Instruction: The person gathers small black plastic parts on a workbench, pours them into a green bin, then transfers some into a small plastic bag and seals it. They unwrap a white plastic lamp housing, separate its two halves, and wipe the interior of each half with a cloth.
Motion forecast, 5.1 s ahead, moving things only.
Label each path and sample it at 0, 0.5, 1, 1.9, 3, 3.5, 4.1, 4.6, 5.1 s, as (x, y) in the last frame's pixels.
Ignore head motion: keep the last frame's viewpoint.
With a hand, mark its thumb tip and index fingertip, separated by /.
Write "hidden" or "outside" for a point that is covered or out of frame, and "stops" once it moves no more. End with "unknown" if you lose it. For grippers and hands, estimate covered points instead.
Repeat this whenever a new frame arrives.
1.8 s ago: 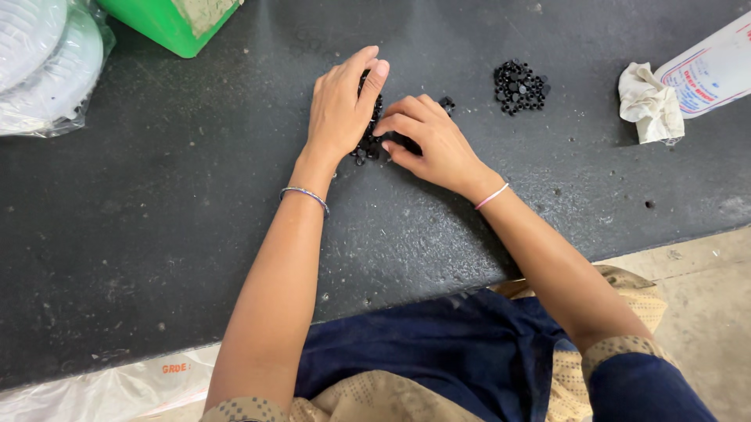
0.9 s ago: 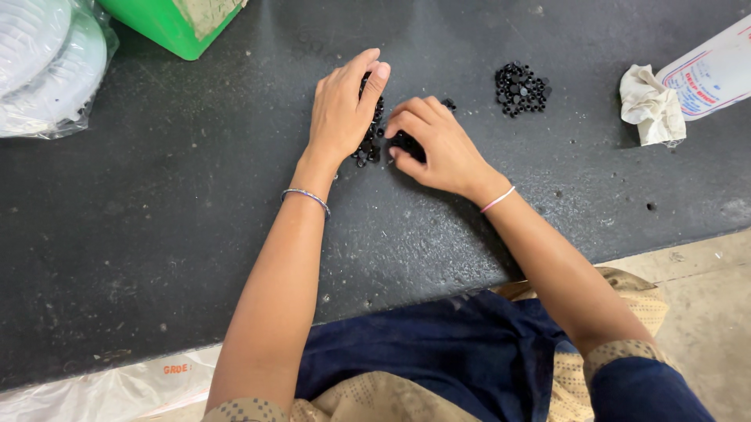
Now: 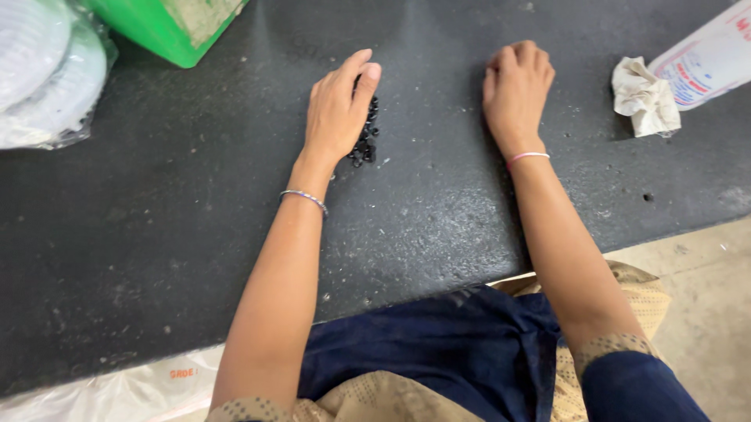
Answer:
green plastic bin with 4X10 label: (176, 23) (176, 23) (176, 23) (176, 23) (176, 23) (176, 23) outside outside outside
larger pile of small black plastic parts: (367, 134) (367, 134) (299, 125) (321, 127) (314, 131) (280, 106) (301, 124) (319, 139) (325, 94)
left hand: (373, 69)/(366, 52) (251, 39)/(284, 22) (260, 37)/(290, 26) (282, 35)/(314, 30) (248, 31)/(271, 44) outside outside (218, 50)/(179, 48) (198, 32)/(159, 38)
right hand: (491, 70)/(493, 60) (343, 92)/(344, 56) (324, 111)/(305, 84) (354, 114)/(352, 102) (302, 168)/(310, 84) (287, 140)/(269, 121) (305, 129)/(323, 128) (334, 41)/(358, 76) outside

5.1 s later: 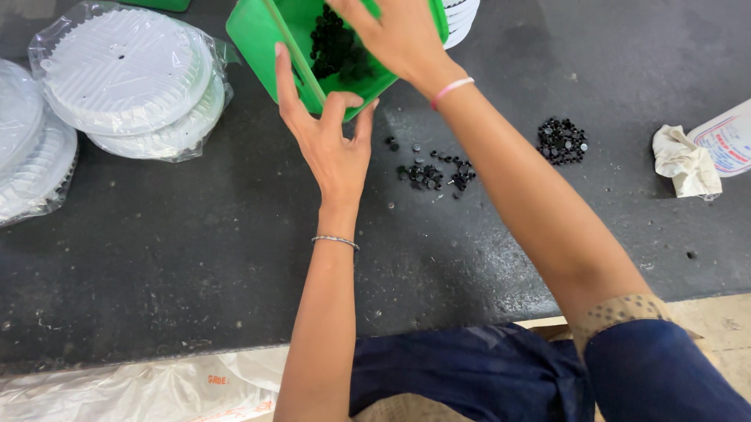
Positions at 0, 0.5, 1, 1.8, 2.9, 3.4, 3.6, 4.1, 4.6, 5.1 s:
green plastic bin with 4X10 label: (334, 49) (333, 59) (337, 63) (334, 54) (332, 52) (328, 57) (332, 56) (331, 37) (334, 46) (341, 64)
larger pile of small black plastic parts: (432, 173) (432, 173) (432, 173) (432, 173) (432, 173) (432, 173) (432, 173) (432, 173) (432, 173) (461, 154)
right hand: (357, 3)/outside (404, 122)/(405, 121) (434, 177)/(438, 166) (410, 151)/(417, 143) unknown

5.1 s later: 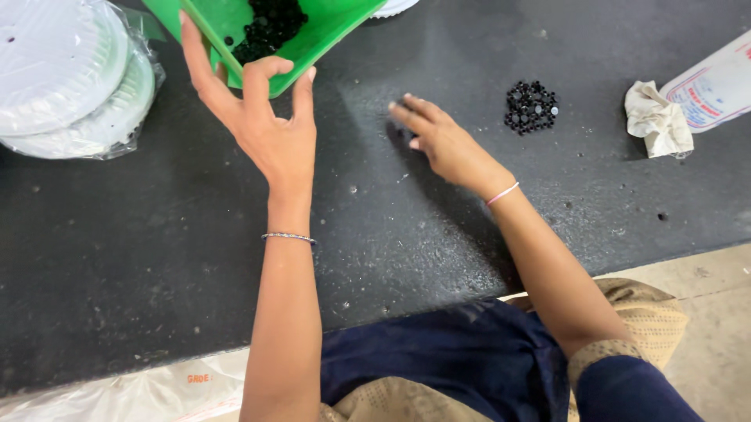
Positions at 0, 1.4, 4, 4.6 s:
green plastic bin with 4X10 label: (264, 33) (260, 34) outside outside
left hand: (313, 70)/(288, 78) (296, 75)/(268, 81) (242, 135)/(237, 119) (253, 145)/(241, 137)
right hand: (413, 143)/(394, 109) (382, 29)/(385, 29) unknown

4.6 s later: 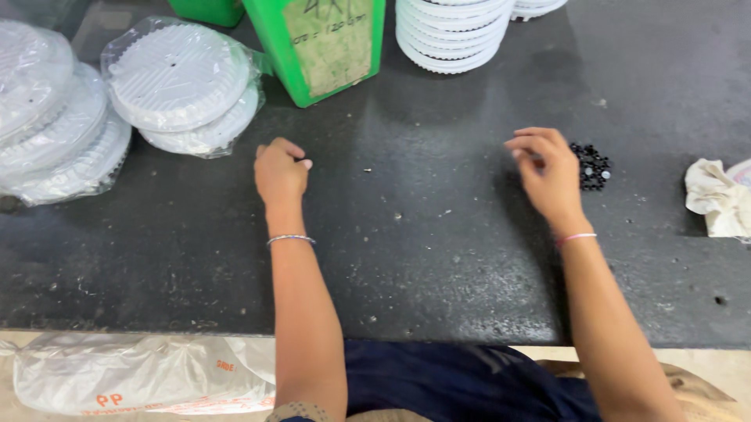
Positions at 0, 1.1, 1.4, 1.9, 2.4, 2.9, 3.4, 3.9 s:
small round pile of black plastic parts: (589, 166) (589, 166) (589, 166) (561, 161) hidden hidden hidden (600, 162)
left hand: (306, 163)/(299, 155) outside (471, 123)/(463, 117) (458, 150)/(452, 133) (463, 155)/(458, 137) (474, 155)/(470, 138) stops
right hand: (519, 148)/(511, 140) (531, 163)/(523, 158) (538, 157)/(540, 150) (545, 158)/(582, 136) (547, 148)/(555, 139) (550, 140)/(564, 139) (553, 137)/(570, 145) (632, 126)/(646, 116)

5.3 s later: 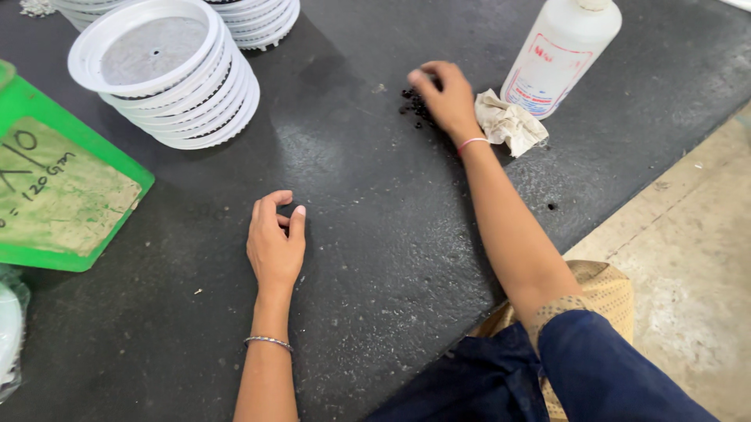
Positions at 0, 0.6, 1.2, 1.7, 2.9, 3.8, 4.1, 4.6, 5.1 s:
small round pile of black plastic parts: (419, 103) (390, 146) (356, 196) (359, 215) (357, 224) (352, 238) (352, 241) (358, 232) (358, 232)
left hand: (301, 210)/(288, 197) (307, 216)/(294, 204) (296, 214)/(282, 203) (222, 295)/(205, 286) (232, 268)/(218, 267) (140, 268)/(107, 269) (208, 246)/(190, 235) (267, 223)/(263, 211) (240, 217)/(258, 203)
right hand: (414, 75)/(424, 69) (407, 108)/(408, 102) (353, 200)/(346, 189) (348, 220)/(342, 208) (346, 236)/(336, 199) (342, 248)/(335, 214) (342, 251)/(334, 216) (397, 145)/(387, 134) (475, 96)/(440, 97)

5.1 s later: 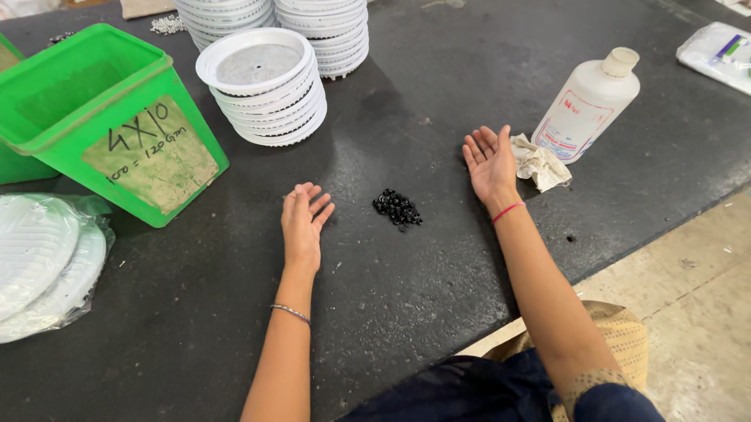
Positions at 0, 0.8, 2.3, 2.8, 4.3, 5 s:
small clear plastic bag: hidden (426, 1) (321, 180) (322, 170) (318, 194) (345, 197)
left hand: (297, 190)/(310, 185) (340, 191)/(333, 183) (300, 187)/(301, 177) (327, 185)/(324, 188) (346, 199)/(347, 188) (363, 236)/(336, 166)
right hand: (510, 122)/(479, 122) (445, 72)/(441, 65) (347, 193)/(343, 183) (347, 184)/(344, 178) (351, 195)/(340, 190) (351, 210)/(353, 194)

